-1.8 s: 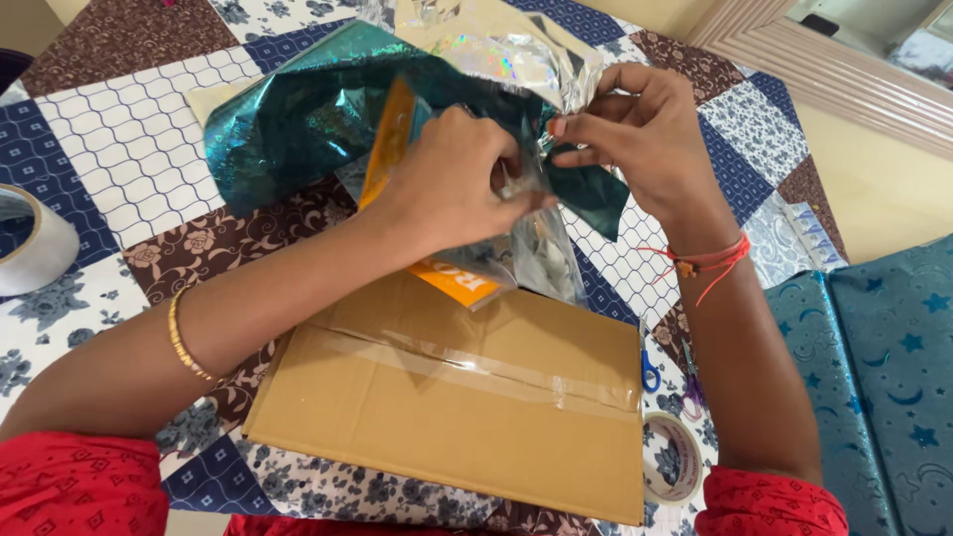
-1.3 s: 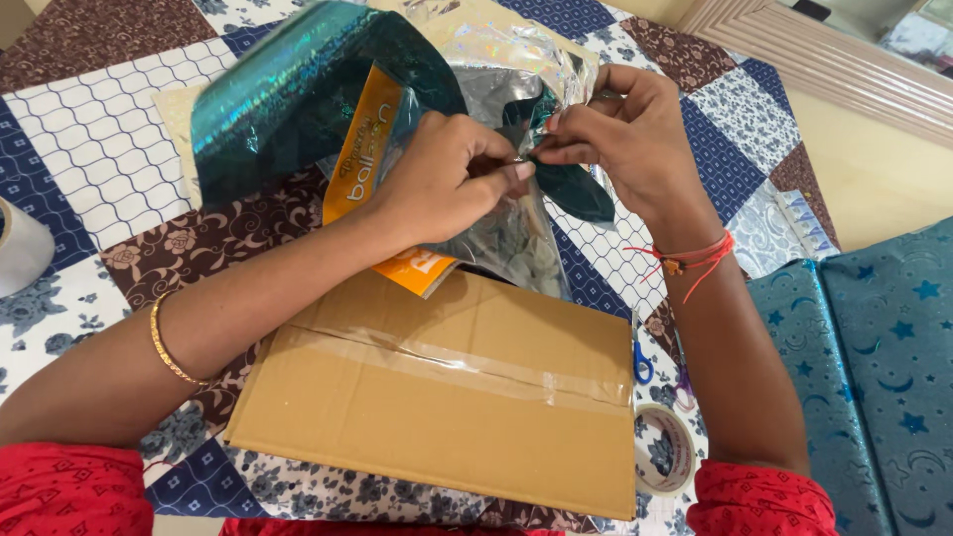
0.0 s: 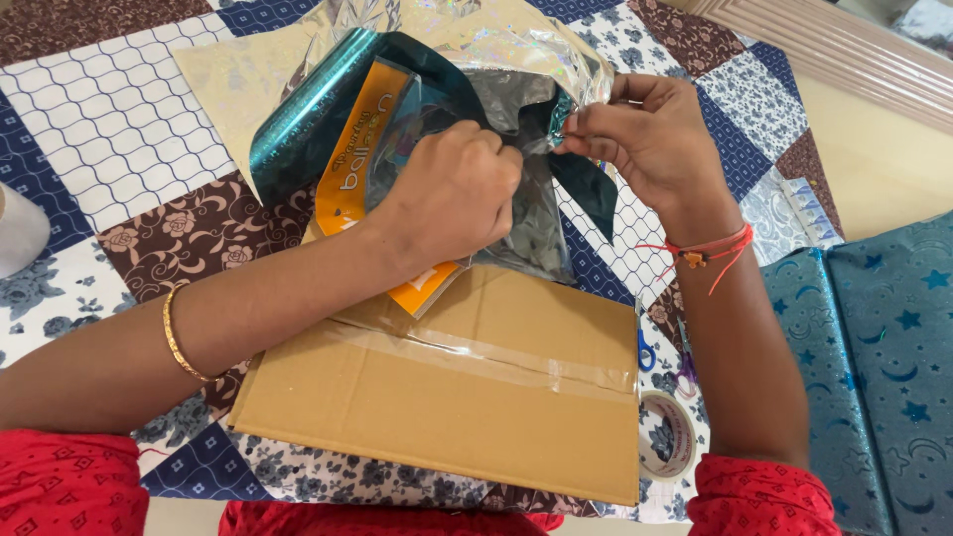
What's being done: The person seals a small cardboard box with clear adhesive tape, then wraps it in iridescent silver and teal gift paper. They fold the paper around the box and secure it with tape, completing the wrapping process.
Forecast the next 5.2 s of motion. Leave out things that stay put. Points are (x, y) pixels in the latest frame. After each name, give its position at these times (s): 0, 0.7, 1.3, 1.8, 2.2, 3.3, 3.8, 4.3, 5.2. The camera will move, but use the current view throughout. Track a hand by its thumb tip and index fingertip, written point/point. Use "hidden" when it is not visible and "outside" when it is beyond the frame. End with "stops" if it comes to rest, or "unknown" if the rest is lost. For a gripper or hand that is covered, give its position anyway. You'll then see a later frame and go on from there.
iridescent silver and teal gift paper: (410, 60) (413, 65) (418, 64) (415, 62) (413, 61) (441, 71) (457, 57) (473, 43) (409, 67)
clear balloon packets with orange headers: (424, 194) (427, 180) (432, 182) (431, 187) (422, 186) (414, 175) (394, 145) (537, 108) (723, 59)
left hand: (497, 193)/(491, 180) (500, 190)/(491, 181) (513, 149)/(499, 151) (510, 154)/(500, 149) (504, 156)/(493, 157) (515, 209)/(511, 184) (455, 148)/(444, 82) outside (780, 30)/(785, 19)
right hand: (582, 113)/(583, 111) (539, 177)/(583, 168) (563, 118)/(535, 124) (573, 104)/(562, 117) (568, 103)/(575, 124) (628, 50)/(625, 62) unknown

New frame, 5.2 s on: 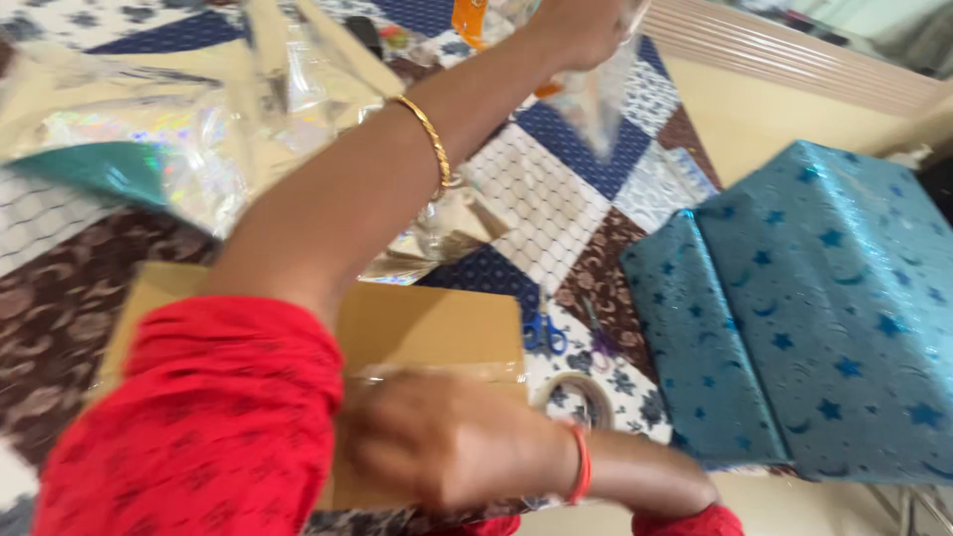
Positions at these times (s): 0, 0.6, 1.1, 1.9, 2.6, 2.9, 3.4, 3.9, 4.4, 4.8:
iridescent silver and teal gift paper: (231, 134) (231, 134) (231, 134) (280, 148) (257, 150) (259, 149) (291, 156) (305, 172) (291, 175) (252, 178)
clear balloon packets with orange headers: (573, 67) (649, 100) (585, 142) stops
left hand: (610, 35)/(612, 25) (630, 109)/(624, 80) (495, 138)/(542, 57) (94, 169)/(84, 162) (163, 241)/(121, 169) (174, 255)/(122, 162) (152, 270)/(115, 155) (111, 277)/(101, 159) (93, 282)/(78, 156) (51, 261)/(33, 140)
right hand: (396, 463)/(369, 440) (533, 479)/(519, 456) (530, 391)/(534, 395) (480, 154)/(467, 126) (383, 168)/(371, 161) (371, 173)/(361, 168) (494, 103)/(491, 102) (530, 197)/(553, 179) (542, 251)/(564, 234) (551, 249)/(560, 232)

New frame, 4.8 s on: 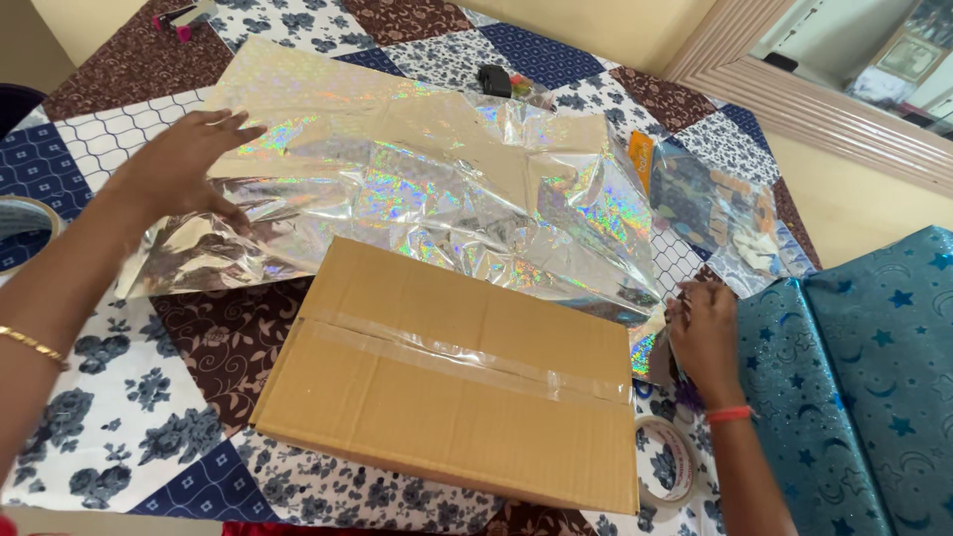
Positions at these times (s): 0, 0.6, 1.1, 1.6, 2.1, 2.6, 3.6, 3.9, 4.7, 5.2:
iridescent silver and teal gift paper: (410, 186) (413, 185) (387, 185) (371, 230) (339, 305) (323, 328) (300, 312) (302, 317) (297, 329) (294, 333)
brown cardboard box: (454, 369) (460, 377) (519, 390) (557, 198) (463, 237) (425, 276) (404, 289) stops
strip of clear tape: hidden hidden hidden hidden hidden hidden hidden (411, 408) (439, 397) (422, 409)
left hand: (245, 226)/(261, 126) (296, 260)/(324, 245) (344, 268)/(360, 235) (390, 370)/(408, 310) (338, 449)/(367, 376) (394, 473)/(399, 421) (400, 390)/(410, 373) (401, 412)/(413, 390) (389, 403)/(407, 391) (405, 426)/(413, 411)
right hand: (668, 301)/(679, 287) (606, 532)/(599, 360) (672, 432)/(687, 359) (597, 319)/(697, 238) (461, 305)/(549, 218) (375, 323)/(481, 240) (480, 417)/(491, 386) (456, 385)/(446, 371) (498, 411)/(478, 399) (429, 457)/(433, 396)

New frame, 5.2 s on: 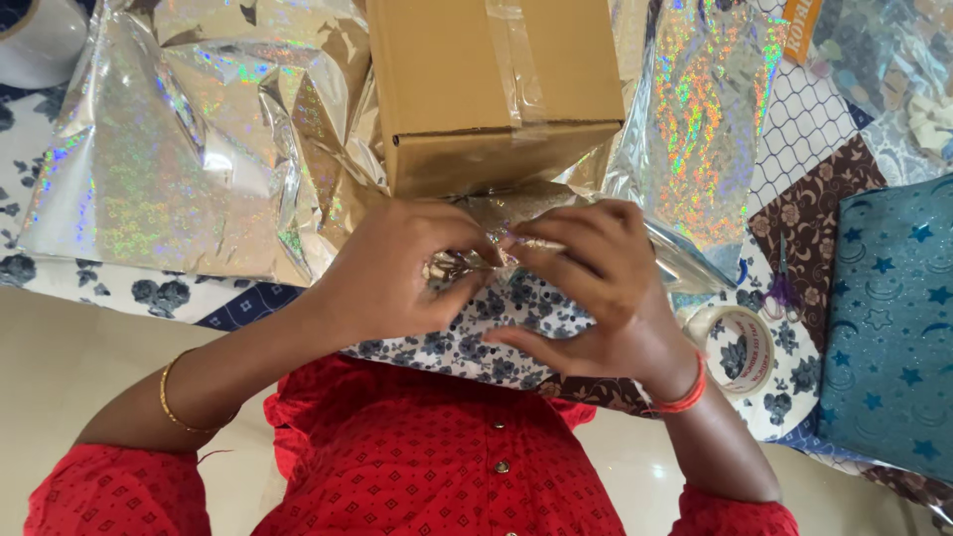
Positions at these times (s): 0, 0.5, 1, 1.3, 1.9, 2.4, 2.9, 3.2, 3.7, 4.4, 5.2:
iridescent silver and teal gift paper: (350, 134) (348, 129) (348, 132) (357, 136) (370, 137) (366, 137) (367, 144) (368, 146) (361, 147) (354, 137) (357, 150)
strip of clear tape: (499, 261) (508, 271) (518, 287) (520, 296) (516, 303) (513, 303) (515, 305) (515, 305) (513, 304) (514, 295) (531, 306)
left hand: (474, 275)/(486, 260) (475, 257)/(475, 245) (475, 264)/(479, 253) (481, 268)/(484, 260) (485, 276)/(488, 266) (495, 270)/(495, 260) (501, 270)/(500, 263) (499, 271)/(500, 264) (498, 274)/(501, 263) stops
right hand: (500, 316)/(519, 250) (527, 283)/(542, 292) (534, 305)/(550, 323) (537, 330)/(544, 327) (531, 334)/(534, 344) (525, 342)/(531, 349) (526, 350)/(548, 361) (525, 337)/(559, 369) (523, 327)/(557, 363) (525, 314)/(549, 349) (534, 320)/(563, 354)

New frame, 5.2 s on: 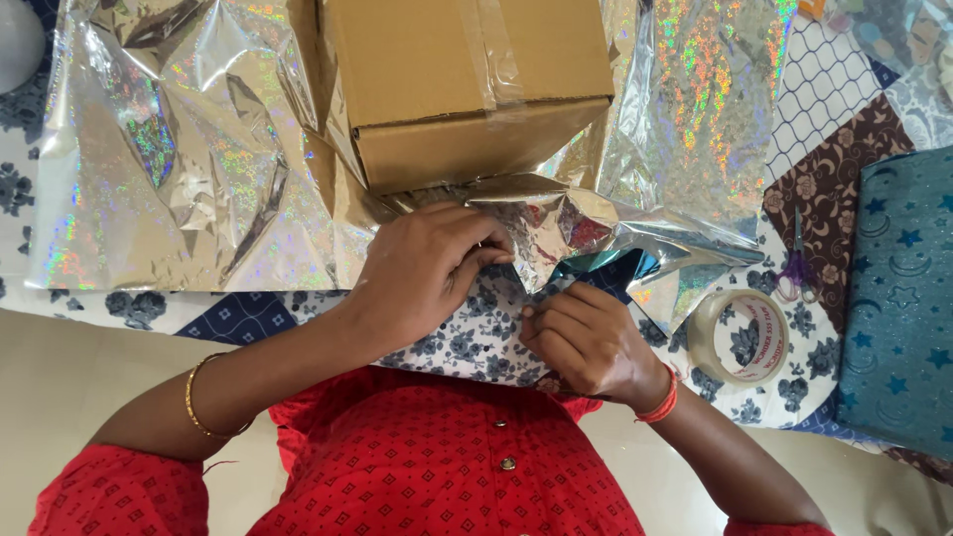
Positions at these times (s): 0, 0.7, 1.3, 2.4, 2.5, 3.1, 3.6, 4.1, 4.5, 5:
iridescent silver and teal gift paper: (328, 141) (313, 129) (583, 156) (544, 182) (543, 180) (455, 209) (445, 213) (435, 201) (347, 114) (347, 114)
brown cardboard box: (469, 82) (469, 82) (469, 82) (469, 82) (469, 82) (469, 82) (469, 82) (469, 82) (469, 82) outside
strip of clear tape: (521, 295) (696, 313) (835, 328) (825, 373) hidden hidden hidden hidden hidden hidden
left hand: (491, 261)/(495, 251) (470, 236)/(481, 218) (539, 331)/(527, 300) (549, 358)/(536, 339) (539, 339)/(541, 290) (500, 315)/(519, 297) (491, 336)/(512, 318) (502, 388)/(489, 346) outside outside
right hand: (525, 309)/(556, 343) (546, 333)/(575, 345) (870, 365)/(908, 373) (834, 363)/(879, 411) (841, 350)/(877, 388) (682, 308)/(700, 296) (741, 336)/(752, 356) (766, 345)/(789, 366) (730, 138)/(747, 127) outside

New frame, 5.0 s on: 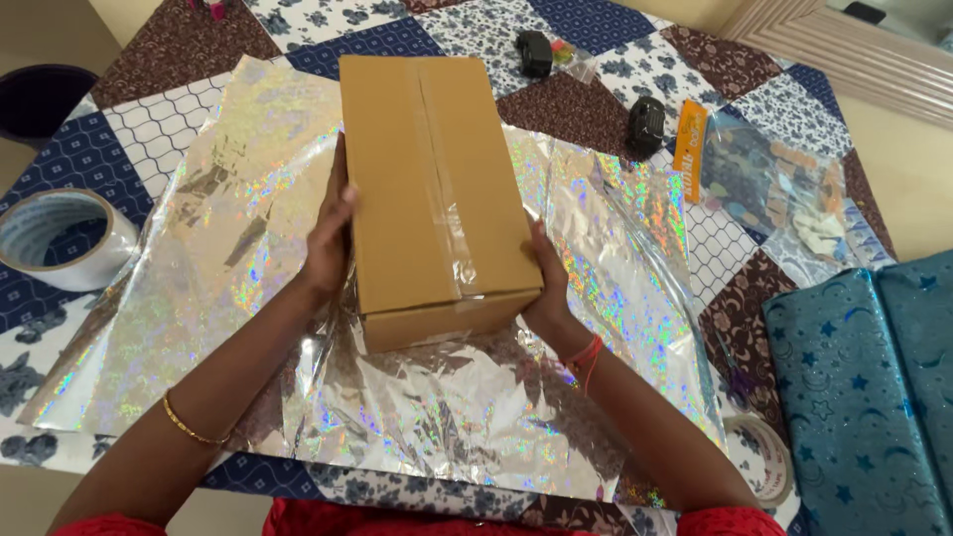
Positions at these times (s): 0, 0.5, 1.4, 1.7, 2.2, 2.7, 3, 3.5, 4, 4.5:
brown cardboard box: (436, 194) (473, 248) (458, 255) (468, 252) (495, 264) stops
left hand: (349, 184)/(348, 128) (382, 227)/(402, 174) (376, 248)/(370, 236) (369, 265)/(369, 239) (366, 257)/(359, 229) (443, 401)/(458, 296) (558, 452)/(553, 343) outside/(733, 463) outside outside
right hand: (539, 227)/(504, 211) (545, 336)/(532, 294) (562, 371)/(486, 349) (546, 357)/(496, 328) (673, 457)/(700, 373) (535, 416)/(549, 375) (580, 419)/(595, 406) outside outside (829, 523)/outside

